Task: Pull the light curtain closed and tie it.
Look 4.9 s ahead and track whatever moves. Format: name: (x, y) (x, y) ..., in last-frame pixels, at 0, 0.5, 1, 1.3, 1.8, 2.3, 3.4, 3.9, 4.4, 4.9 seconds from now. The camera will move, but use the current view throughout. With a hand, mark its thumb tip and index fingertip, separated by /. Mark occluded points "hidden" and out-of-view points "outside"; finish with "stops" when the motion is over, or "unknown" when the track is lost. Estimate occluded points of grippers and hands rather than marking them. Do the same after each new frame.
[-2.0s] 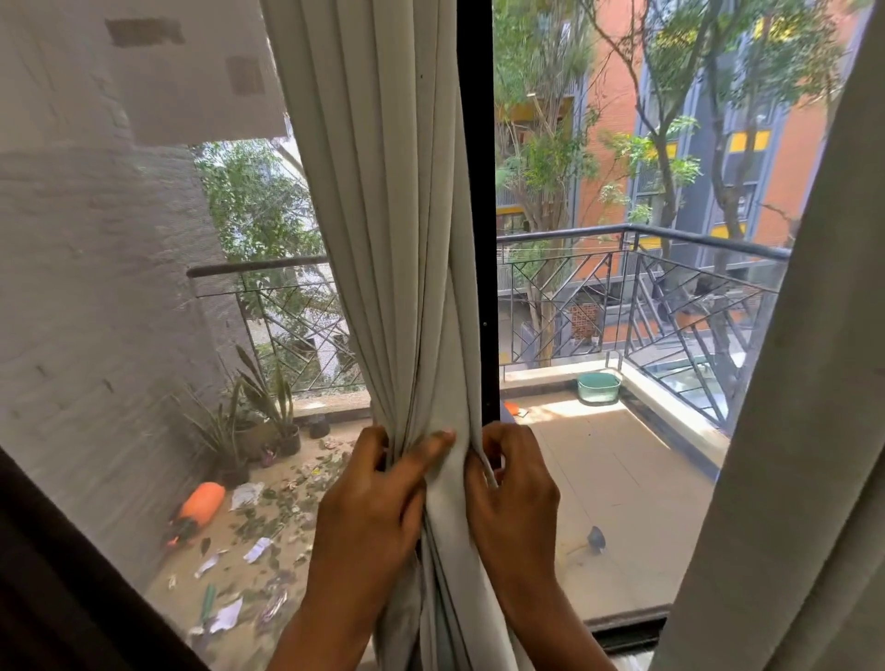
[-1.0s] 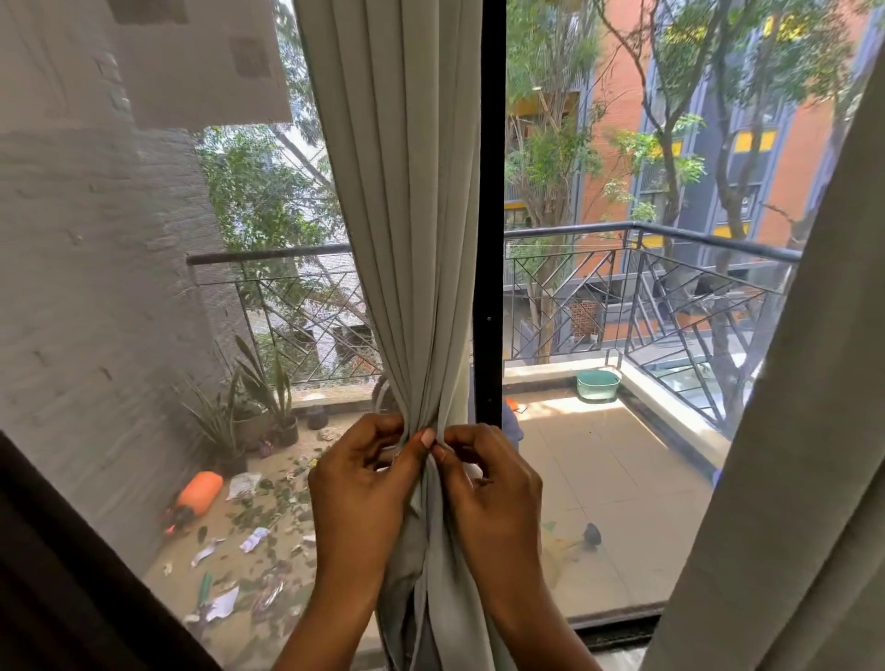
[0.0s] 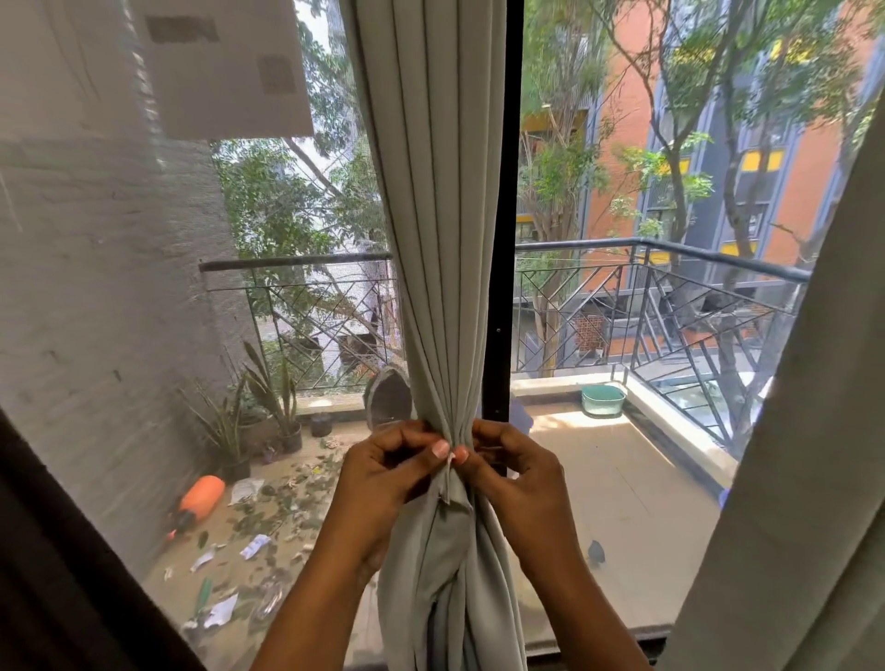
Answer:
light grey-green curtain: (445, 332) (443, 336) (429, 342) (426, 343) (431, 347) (434, 350) (462, 314) (473, 321) (465, 330) (476, 323)
light fabric tieback strap: (452, 484) (445, 478) (435, 474) (439, 462) (469, 454) (449, 466) (513, 425) (513, 449) (512, 454) (531, 425)
left hand: (447, 452)/(448, 446) (450, 430)/(447, 433) (442, 410)/(441, 405) (439, 406)/(440, 396) (446, 401)/(442, 395) (447, 401)/(446, 390) (489, 399)/(482, 400) (496, 401)/(498, 398) (487, 407)/(485, 390) (501, 395)/(492, 401)
right hand: (455, 452)/(461, 424) (453, 456)/(448, 436) (458, 486)/(453, 445) (445, 484)/(449, 468) (482, 438)/(488, 447) (450, 457)/(455, 469) (506, 407)/(516, 381) (514, 449)/(508, 413) (522, 445)/(511, 432) (551, 388)/(546, 388)

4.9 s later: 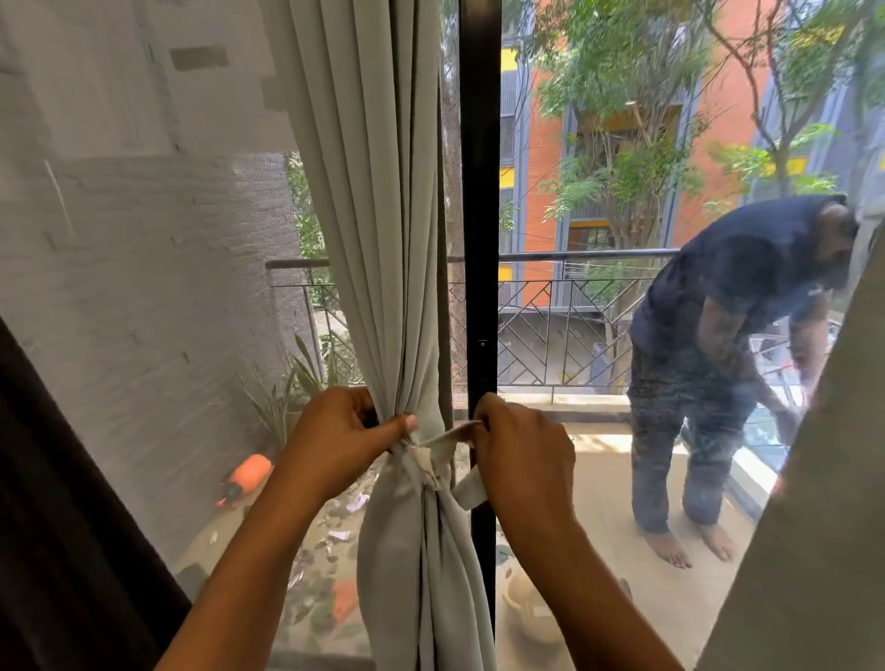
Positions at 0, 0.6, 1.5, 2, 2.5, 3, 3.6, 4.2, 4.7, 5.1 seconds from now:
light grey-green curtain: (397, 339) (397, 331) (392, 331) (380, 332) (378, 333) (405, 330) (404, 334) (413, 334) (385, 341) (384, 344)
light fabric tieback strap: (445, 450) (401, 451) (405, 472) (406, 429) (405, 418) (429, 397) (410, 410) (397, 401) (381, 407) (381, 403)
left hand: (414, 415)/(406, 420) (408, 400)/(399, 377) (378, 396)/(383, 452) (402, 464)/(373, 412) (382, 450)/(371, 416) (387, 462)/(392, 414) (398, 467)/(401, 422) (349, 413)/(372, 382) (356, 429)/(363, 417) (367, 429)/(378, 411)
right hand: (475, 413)/(473, 412) (394, 445)/(405, 407) (419, 435)/(402, 450) (425, 422)/(428, 450) (423, 401)/(443, 425) (469, 366)/(486, 375) (413, 426)/(407, 402) (414, 406)/(411, 392) (383, 401)/(395, 393) (393, 428)/(395, 426)

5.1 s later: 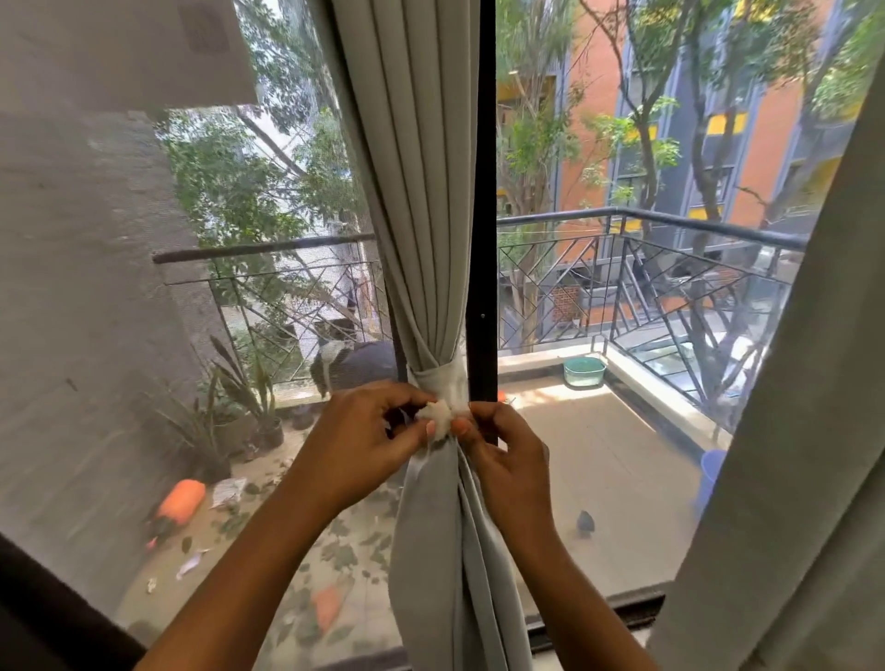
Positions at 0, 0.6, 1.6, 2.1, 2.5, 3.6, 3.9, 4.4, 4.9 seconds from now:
light grey-green curtain: (431, 325) (405, 330) (403, 337) (399, 334) (405, 330) (407, 328) (404, 326) (406, 324) (415, 315)
light fabric tieback strap: (440, 392) (411, 393) (415, 412) (420, 411) (430, 400) (430, 395) (429, 389) (434, 387) (433, 395)
left hand: (434, 423)/(440, 400) (403, 419)/(431, 394) (395, 424)/(406, 413) (407, 425)/(421, 419) (421, 411)/(421, 400) (440, 412)/(436, 399) (444, 406)/(437, 397) (436, 403)/(435, 400) (444, 390)/(433, 390)
right hand: (459, 416)/(458, 414) (434, 413)/(432, 415) (423, 435)/(425, 432) (435, 432)/(434, 435) (447, 403)/(445, 409) (440, 422)/(432, 416) (429, 429)/(434, 409) (435, 427)/(446, 405) (431, 428)/(444, 419)

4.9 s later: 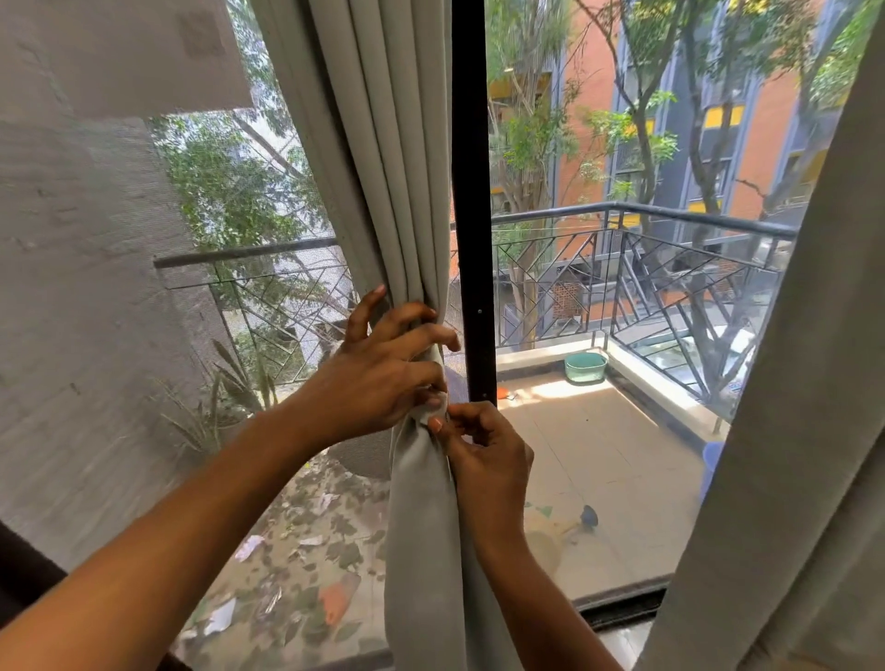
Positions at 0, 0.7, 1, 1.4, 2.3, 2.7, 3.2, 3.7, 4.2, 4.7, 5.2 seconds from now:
light grey-green curtain: (412, 311) (397, 321) (399, 331) (401, 375) hidden hidden hidden hidden hidden hidden hidden
light fabric tieback strap: (430, 387) (426, 394) (401, 385) (401, 385) hidden hidden hidden hidden hidden hidden hidden
light grey-green curtain: (802, 408) (802, 408) (802, 408) (802, 408) (802, 408) (802, 408) outside outside outside outside outside
left hand: (441, 383)/(430, 383) (422, 383)/(432, 372) (428, 419)/(398, 375) (398, 440)/(383, 411) outside outside outside outside outside outside outside
right hand: (429, 419)/(441, 411) (432, 405)/(448, 428) (419, 426)/(442, 375) (412, 475)/(425, 427) outside outside outside outside outside outside outside

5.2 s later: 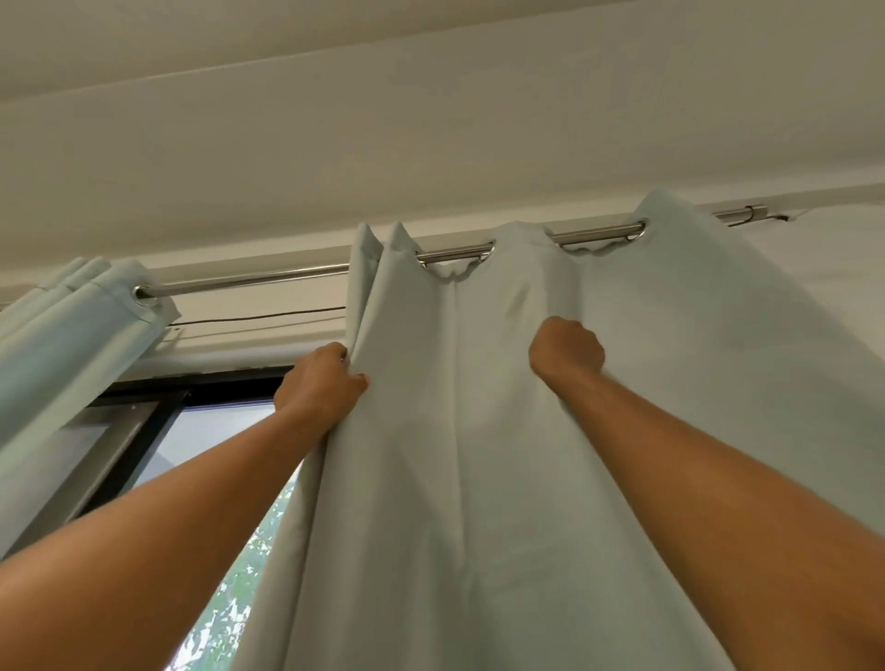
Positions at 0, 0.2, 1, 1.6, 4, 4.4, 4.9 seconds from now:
light grey-green curtain: (526, 450) (481, 439) (477, 472) (369, 464) hidden outside outside
left hand: (364, 374)/(347, 361) (343, 366)/(337, 362) (354, 420)/(342, 398) (291, 414)/(290, 405) unknown
right hand: (558, 343)/(554, 339) (429, 319)/(425, 320) (576, 375)/(601, 343) (369, 423)/(387, 363) unknown

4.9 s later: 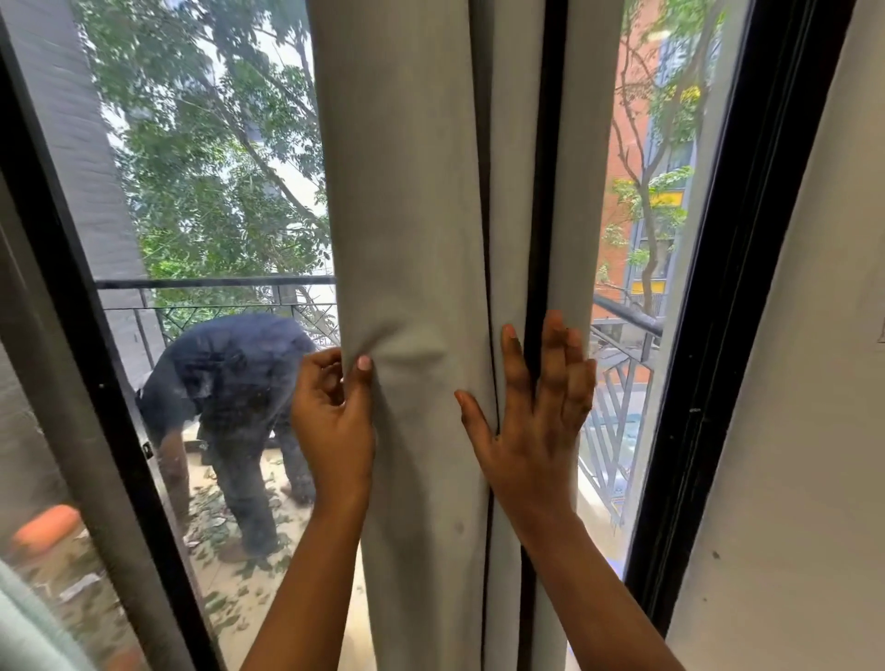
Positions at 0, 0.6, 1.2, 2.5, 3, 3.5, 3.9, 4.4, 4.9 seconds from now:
light grey-green curtain: (467, 332) (464, 351) (458, 371) (489, 373) (488, 393) (493, 396) (504, 384) (502, 396) (560, 426)
left hand: (367, 358)/(354, 357) (344, 429)/(337, 408) (328, 462)/(315, 429) (386, 441)/(375, 420) (391, 463)/(385, 450) (397, 473)/(389, 447) (434, 440)/(420, 437) (425, 466)/(417, 434) (487, 512)/(480, 491)
right hand: (465, 381)/(511, 327) (406, 443)/(424, 400) (369, 477)/(384, 425) (431, 454)/(439, 436) (412, 479)/(422, 448) (415, 485)/(417, 449) (435, 489)/(421, 456) (539, 429)/(553, 400) (541, 516)/(551, 476)

